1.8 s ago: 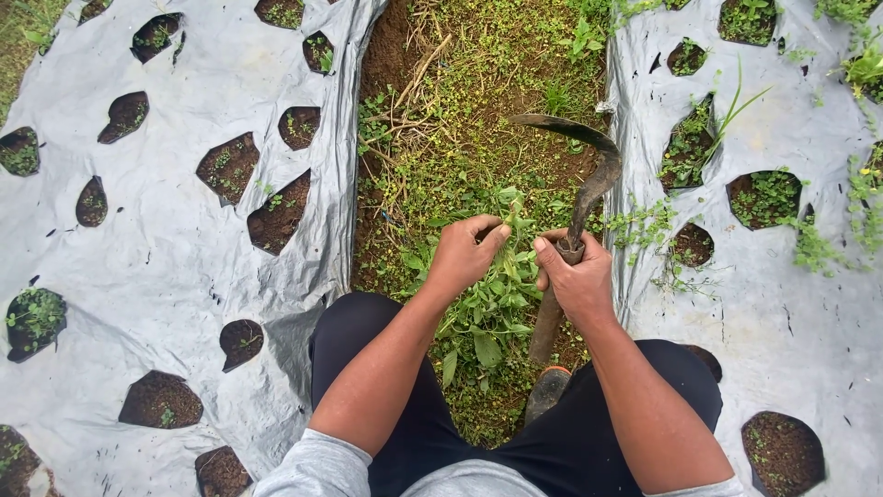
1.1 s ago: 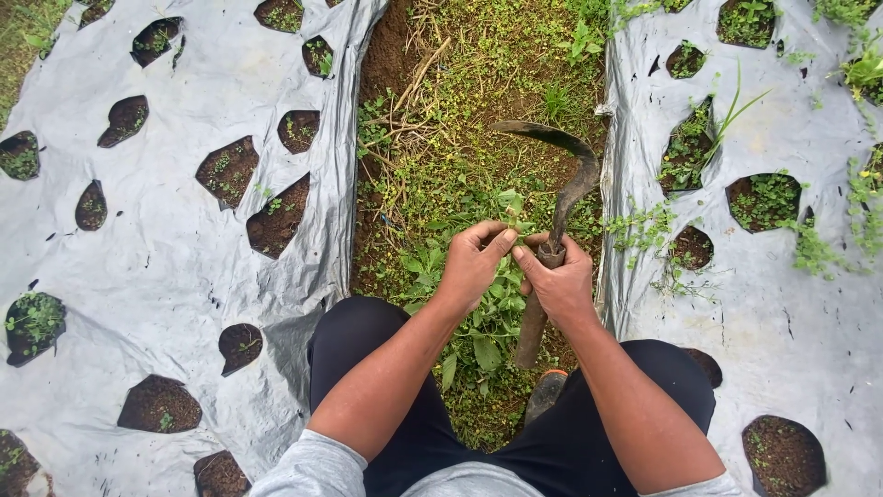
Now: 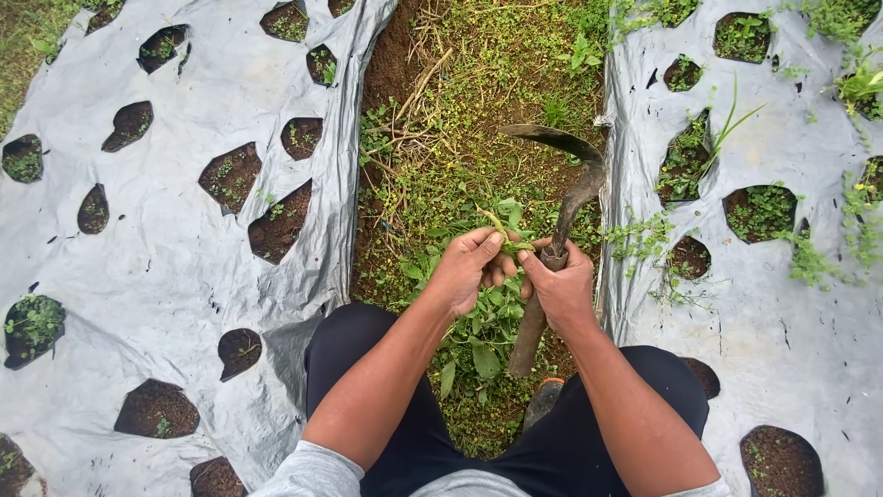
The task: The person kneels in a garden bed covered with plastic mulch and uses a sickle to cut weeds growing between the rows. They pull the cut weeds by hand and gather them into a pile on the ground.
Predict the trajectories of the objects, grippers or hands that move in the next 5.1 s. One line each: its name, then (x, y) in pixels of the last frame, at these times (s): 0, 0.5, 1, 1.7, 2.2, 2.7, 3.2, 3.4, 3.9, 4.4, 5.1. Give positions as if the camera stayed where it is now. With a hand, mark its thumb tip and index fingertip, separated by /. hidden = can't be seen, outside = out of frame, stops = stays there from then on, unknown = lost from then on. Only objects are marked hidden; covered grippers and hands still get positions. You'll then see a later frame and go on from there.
sickle with wooden handle: (559, 239) (561, 237) (561, 236) (557, 238) (557, 238) (555, 237) (547, 238) (550, 234) (541, 229) (532, 214) (543, 202)
small green weed stem: (508, 240) (505, 239) (513, 237) (518, 243) (517, 248) (524, 246) (519, 244) (511, 239) (509, 229) (504, 217) (514, 208)
left hand: (500, 235)/(514, 232) (497, 233)/(509, 232) (502, 240)/(506, 234) (510, 262)/(513, 249) (503, 252)/(515, 246) (514, 262)/(517, 247) (510, 264)/(512, 245) (505, 255)/(503, 221) (499, 240)/(487, 197) (492, 234)/(493, 193) (497, 228)/(504, 191)
right hand: (518, 252)/(530, 245) (522, 248)/(532, 243) (518, 249)/(530, 244) (512, 252)/(526, 244) (518, 252)/(526, 250) (517, 252)/(526, 251) (514, 252)/(524, 252) (511, 244)/(523, 239) (504, 239)/(515, 231) (497, 231)/(504, 230) (509, 218)/(516, 223)

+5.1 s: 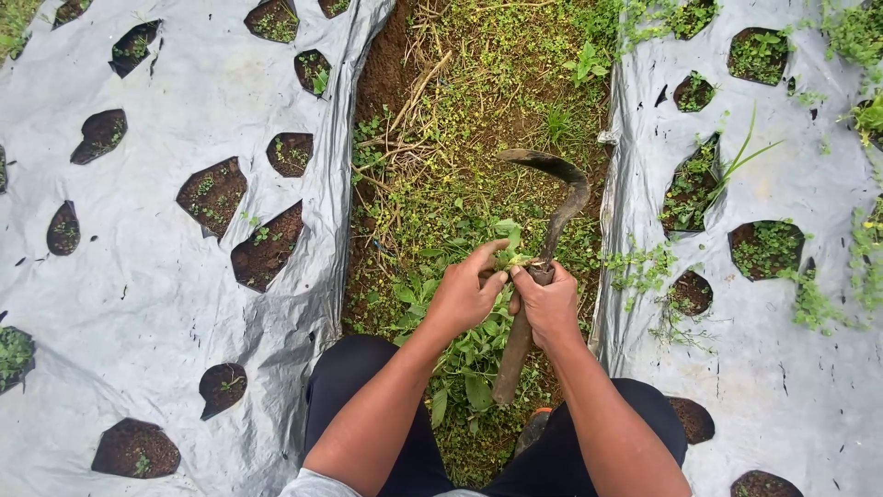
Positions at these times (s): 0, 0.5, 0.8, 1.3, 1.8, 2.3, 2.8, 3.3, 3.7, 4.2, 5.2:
sickle with wooden handle: (548, 254) (556, 262) (552, 272) (577, 273) (590, 287) (582, 295) (575, 295) (565, 294) (566, 295) (579, 296) (576, 289)
small green weed stem: (516, 260) (519, 269) (518, 280) (537, 279) (555, 285) (559, 300) (550, 300) (538, 298) (538, 298) (542, 295) (536, 288)
left hand: (498, 281)/(506, 241) (494, 280)/(496, 253) (504, 288)/(497, 267) (482, 272)/(497, 278) (517, 295)/(514, 291) (521, 296)/(518, 292) (525, 302)/(524, 297) (517, 304)/(514, 293) (517, 304)/(515, 297) (514, 312)/(522, 294) (513, 294)/(512, 292)
right hand: (511, 268)/(518, 275) (515, 277)/(525, 277) (512, 288)/(520, 285) (533, 284)/(542, 284) (546, 292)/(556, 295) (546, 311)/(553, 311) (539, 308)/(547, 309) (531, 309)/(539, 308) (531, 305)/(539, 309) (541, 299)/(548, 304) (533, 293)/(541, 300)

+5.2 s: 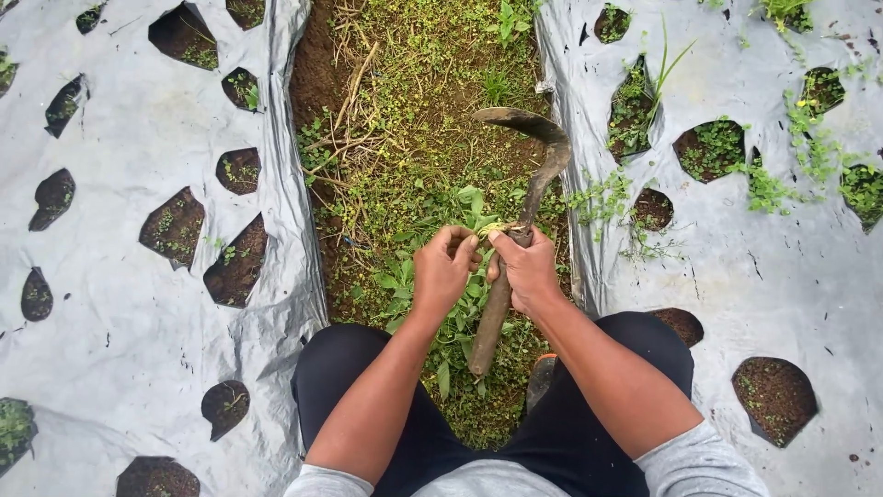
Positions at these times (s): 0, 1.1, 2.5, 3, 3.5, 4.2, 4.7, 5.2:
sickle with wooden handle: (527, 220) (517, 226) (503, 229) (508, 227) (503, 228) (502, 229) (504, 227) (486, 243)
small green weed stem: (491, 229) (481, 232) (466, 245) (472, 245) (468, 247) (468, 254) (471, 249) (427, 221)
left hand: (472, 241)/(472, 240) (472, 242)/(466, 234) (463, 257)/(462, 217) (470, 260)/(470, 234) (463, 259)/(467, 246) (465, 248)/(465, 247) (465, 249)/(472, 248) (425, 227)/(429, 217)
right hand: (489, 234)/(498, 238) (483, 233)/(492, 237) (465, 249)/(475, 242) (474, 249)/(480, 247) (472, 252)/(478, 246) (472, 252)/(477, 247) (475, 249)/(477, 241) (472, 262)/(491, 263)

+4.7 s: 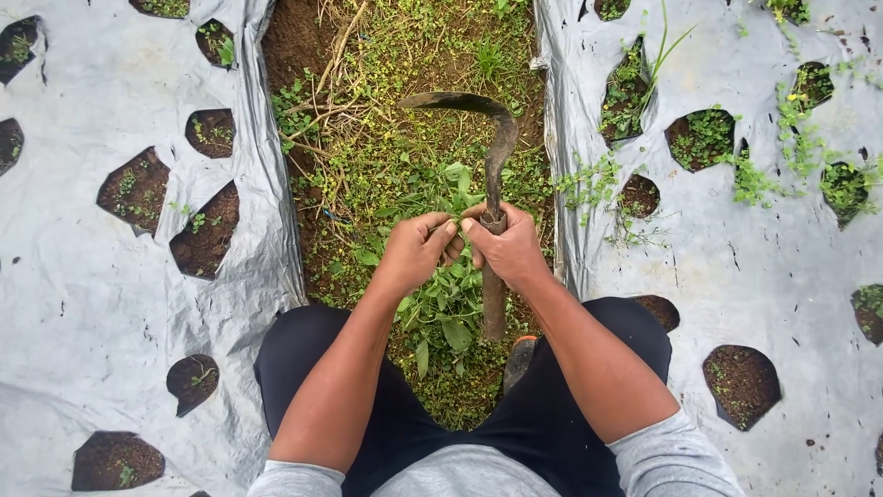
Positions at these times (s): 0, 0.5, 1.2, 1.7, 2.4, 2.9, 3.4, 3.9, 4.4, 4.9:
sickle with wooden handle: (494, 204) (474, 220) (449, 237) (442, 236) (474, 217) (478, 219) (476, 220) (475, 220) (457, 235) (449, 240)
small green weed stem: (458, 225) (414, 193) hidden hidden (414, 194) (461, 214) (460, 219) (459, 222) hidden hidden
left hand: (452, 225)/(459, 225) (411, 200)/(416, 190) (382, 191)/(391, 187) (381, 194)/(388, 188) (409, 201)/(415, 190) (450, 221)/(454, 212) (448, 228)/(457, 219) (455, 230)/(454, 223) (396, 200)/(417, 215) (379, 194)/(399, 209)
right hand: (462, 226)/(466, 218) (459, 239)/(478, 241) (454, 258)/(471, 248) (457, 250)/(468, 247) (447, 235)/(457, 224) (454, 228)/(465, 227) (455, 229)/(466, 229) (461, 229)/(469, 230) (450, 250)/(466, 237) (450, 255)/(463, 242)

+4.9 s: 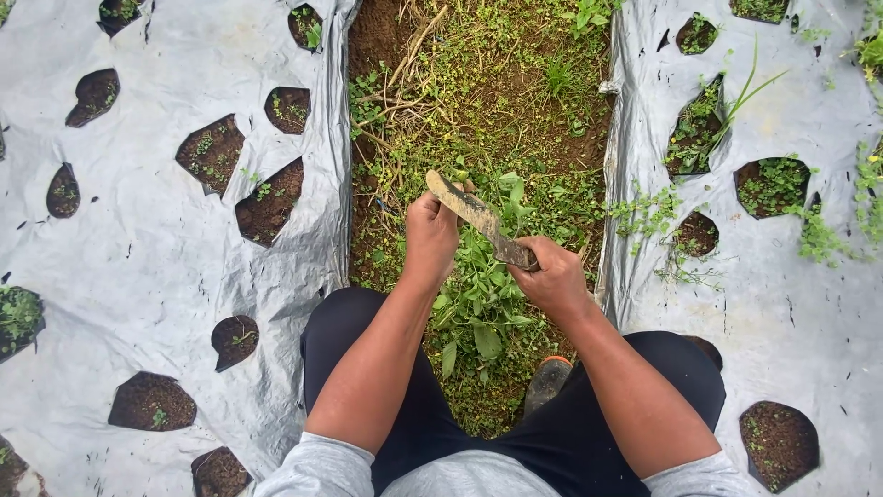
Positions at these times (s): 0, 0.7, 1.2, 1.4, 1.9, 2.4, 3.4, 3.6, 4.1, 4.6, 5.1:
sickle with wooden handle: (504, 244) (499, 241) (531, 213) (555, 213) (554, 217) (552, 223) (553, 224) (555, 221) (550, 221) (532, 224) (509, 233)
small green weed stem: hidden hidden (462, 180) (476, 189) hidden hidden (508, 231) (513, 232) hidden hidden hidden
left hand: (453, 189)/(470, 206) (443, 188)/(460, 207) (460, 194)/(470, 186) (477, 199)/(479, 191) (510, 235)/(512, 229) (513, 248)/(518, 233) (504, 240)/(505, 232) (509, 240)/(509, 232) (511, 242)/(513, 234) (464, 183)/(458, 178) (448, 180)/(448, 174)
right hand: (502, 259)/(517, 249) (513, 251)/(523, 243) (523, 237)/(533, 237) (527, 223)/(535, 222) (517, 228)/(522, 224) (516, 239)/(520, 229) (516, 238)/(517, 227) (520, 233)/(520, 227) (519, 239)/(521, 233) (507, 236)/(516, 238) (499, 246)/(514, 243)

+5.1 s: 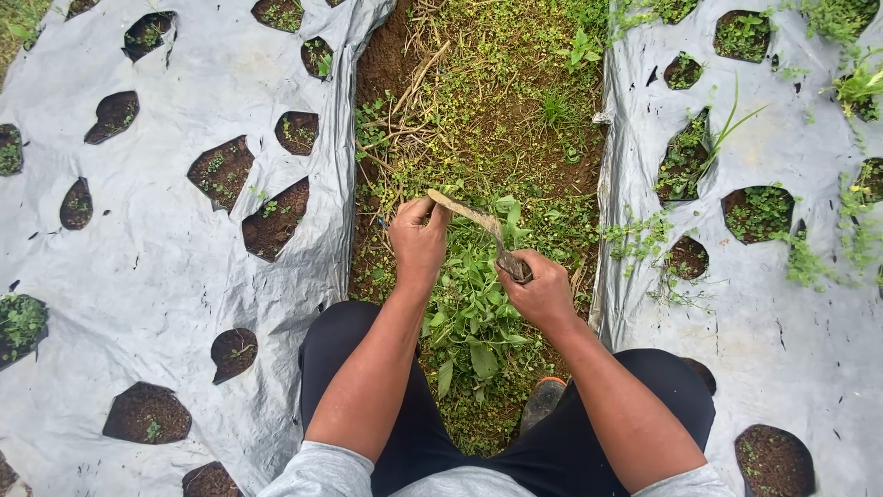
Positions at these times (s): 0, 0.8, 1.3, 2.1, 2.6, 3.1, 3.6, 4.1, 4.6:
sickle with wooden handle: (504, 254) (544, 254) (574, 303) (562, 299) (503, 286) (494, 288) (493, 283) (479, 283) (471, 280)
left hand: (445, 202)/(445, 197) (463, 224)/(456, 219) (495, 334)/(482, 320) (404, 341)/(397, 334) (376, 309)/(359, 293) (370, 299)/(369, 287) (456, 297)/(455, 290) (389, 325)/(366, 317) (429, 315)/(434, 311)
right hand: (494, 266)/(508, 264) (514, 265)/(523, 264) (548, 307)/(557, 300) (536, 313)/(546, 296) (490, 306)/(502, 286) (479, 307)/(494, 288) (480, 301)/(492, 284) (467, 302)/(480, 284) (459, 299)/(471, 282)

